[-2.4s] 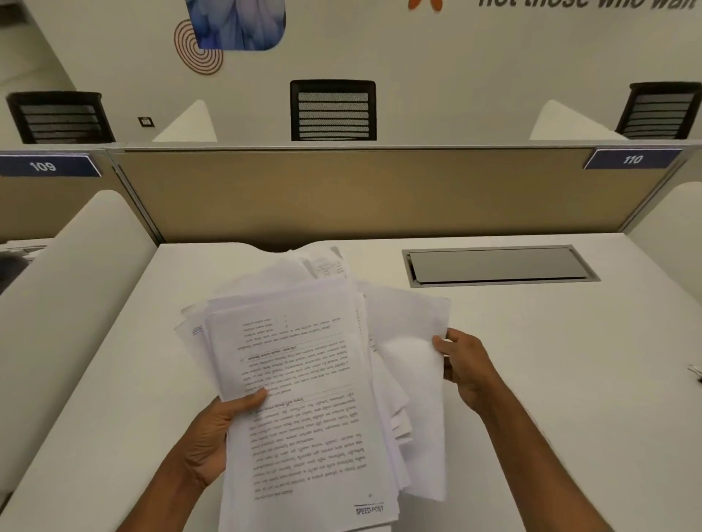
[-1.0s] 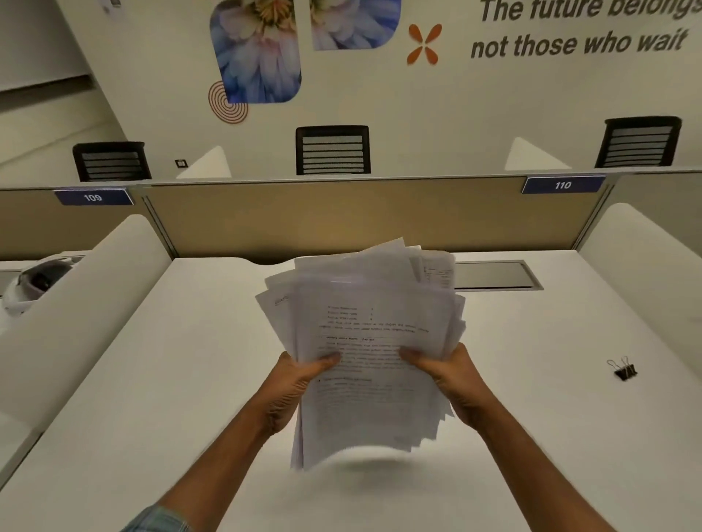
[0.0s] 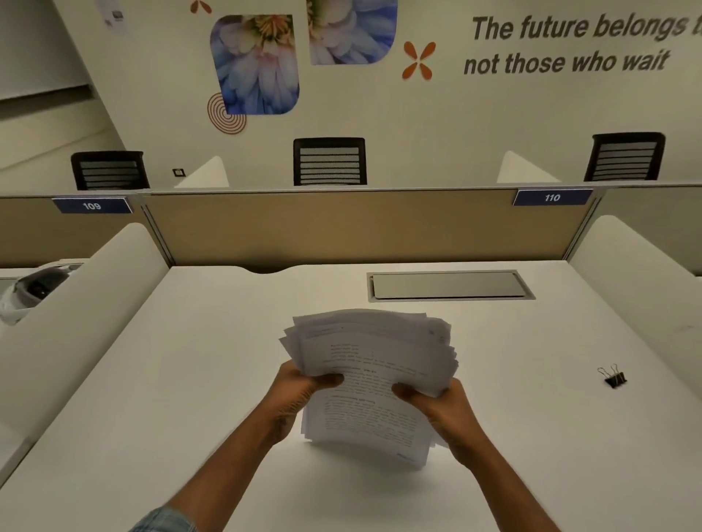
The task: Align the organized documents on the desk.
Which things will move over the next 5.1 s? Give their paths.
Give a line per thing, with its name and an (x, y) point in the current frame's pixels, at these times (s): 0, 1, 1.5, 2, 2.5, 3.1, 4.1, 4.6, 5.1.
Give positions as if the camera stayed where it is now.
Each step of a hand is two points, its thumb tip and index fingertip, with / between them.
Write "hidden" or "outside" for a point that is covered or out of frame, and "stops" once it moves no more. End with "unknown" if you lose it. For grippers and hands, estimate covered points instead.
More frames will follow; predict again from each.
stack of printed white papers: (370, 384) (382, 397) (374, 386) (376, 379) (370, 383) (362, 352) (376, 382) (381, 385) (381, 371)
left hand: (346, 381)/(339, 356) (347, 391)/(344, 371) (352, 379)/(344, 362) (352, 368)/(339, 345) (343, 361)/(344, 353) (319, 358)/(324, 346) (324, 379)/(314, 363) (332, 378)/(324, 358) (330, 368)/(324, 349)
right hand: (396, 386)/(398, 366) (410, 395)/(415, 379) (406, 380)/(410, 368) (405, 367)/(410, 357) (388, 373)/(392, 365) (400, 388)/(408, 362) (424, 385)/(427, 372) (422, 387)/(424, 367) (420, 379)/(425, 357)

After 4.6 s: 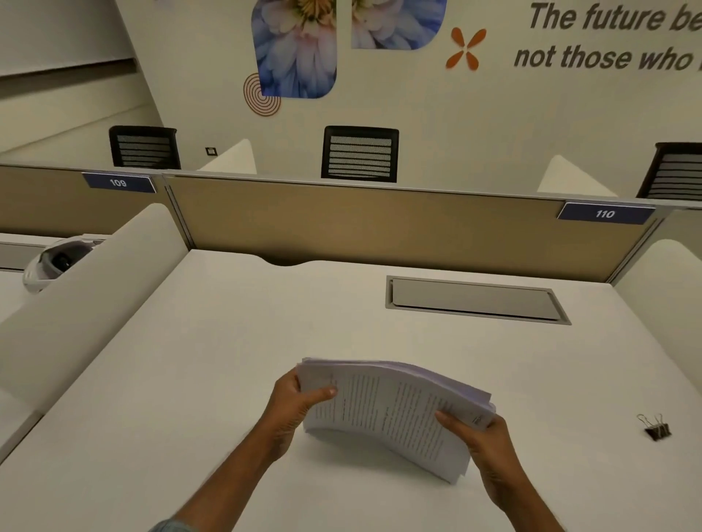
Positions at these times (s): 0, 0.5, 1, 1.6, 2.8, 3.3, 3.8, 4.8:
stack of printed white papers: (389, 410) (390, 395) (392, 391) (391, 391) (396, 391) (397, 378) (397, 385) (399, 393)
left hand: (338, 395)/(332, 371) (337, 383)/(332, 362) (342, 379)/(338, 364) (344, 380)/(338, 364) (343, 383)/(338, 365) (342, 373)/(340, 357) (348, 381)/(343, 359) (343, 389)/(344, 366)
right hand: (435, 420)/(439, 395) (433, 411)/(442, 386) (458, 386)/(453, 379) (482, 365)/(463, 378) (471, 368)/(474, 362) (448, 393)/(449, 379) (438, 406)/(445, 384) (444, 416)/(449, 396)

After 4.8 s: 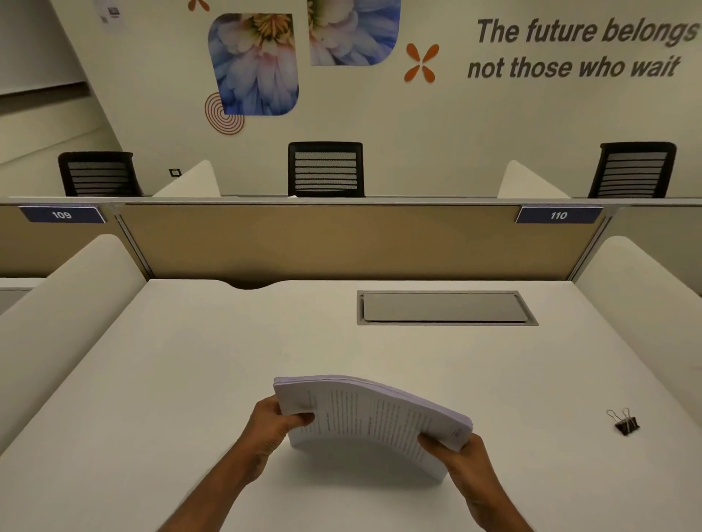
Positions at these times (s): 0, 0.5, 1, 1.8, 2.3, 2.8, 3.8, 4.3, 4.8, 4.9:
stack of printed white papers: (371, 417) (372, 418) (377, 420) (384, 415) hidden hidden (404, 417) (380, 400) (379, 413) (389, 410)
left hand: (313, 419)/(312, 393) (315, 421)/(313, 394) (319, 404)/(319, 396) (345, 420)/(342, 399) unknown
right hand: (418, 437)/(422, 415) (419, 429)/(423, 409) (423, 426)/(422, 420) (411, 448)/(423, 441) unknown

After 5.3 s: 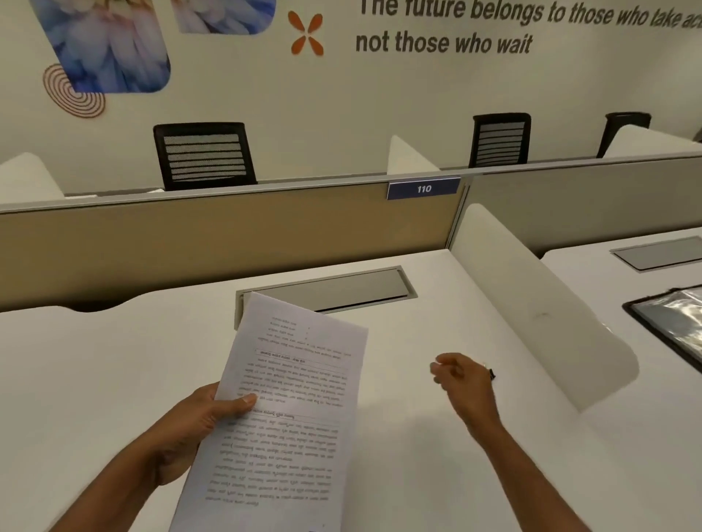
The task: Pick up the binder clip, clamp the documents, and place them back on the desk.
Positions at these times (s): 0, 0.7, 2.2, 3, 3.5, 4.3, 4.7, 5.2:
stack of printed white papers: (280, 422) (330, 447) (353, 444) (334, 462) (274, 503) outside outside outside
black binder clip: (491, 374) (491, 374) (468, 377) (398, 391) (306, 427) (262, 451) (257, 432) (288, 357)
left hand: (257, 401)/(266, 389) (316, 422)/(322, 423) (358, 396)/(359, 408) (341, 406)/(342, 416) (294, 424)/(292, 430) (237, 458)/(246, 455) (232, 451)/(246, 437) (217, 470)/(242, 454)
right hand: (430, 368)/(434, 367) (360, 345)/(355, 358) (469, 380)/(463, 366) (404, 383)/(403, 388) (308, 422)/(311, 432) (251, 439)/(252, 452) (251, 425)/(244, 427) (283, 360)/(280, 326)

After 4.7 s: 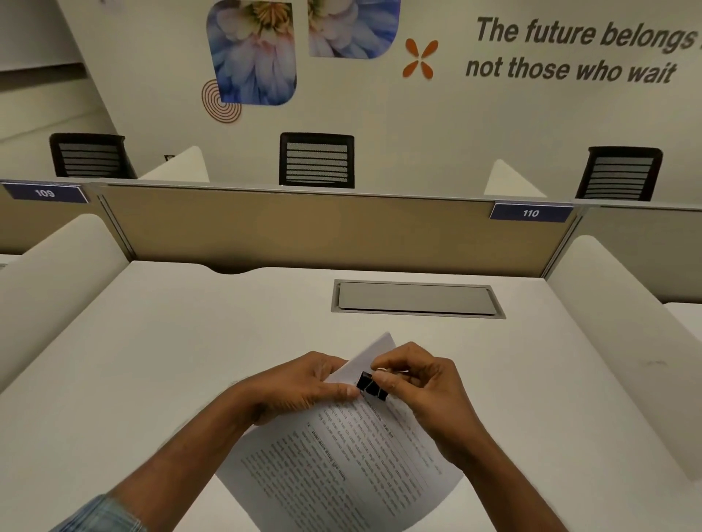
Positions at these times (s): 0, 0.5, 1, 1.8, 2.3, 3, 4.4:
stack of printed white papers: (335, 461) (332, 454) (332, 456) (333, 452) (352, 430) (473, 386) (554, 408)
black binder clip: (372, 385) (413, 327) (387, 345) (388, 363) (381, 326) (414, 302) (499, 343)
left hand: (362, 388)/(364, 386) (353, 397)/(368, 393) (357, 393)/(370, 388) (362, 387)/(371, 385) (362, 359)/(373, 361) (436, 329)/(437, 323) (477, 367)/(481, 365)
right hand: (377, 373)/(373, 372) (424, 321)/(422, 295) (386, 333)/(382, 311) (385, 346)/(384, 338) (428, 313)/(417, 290) (513, 419)/(511, 407) (608, 414)/(619, 405)

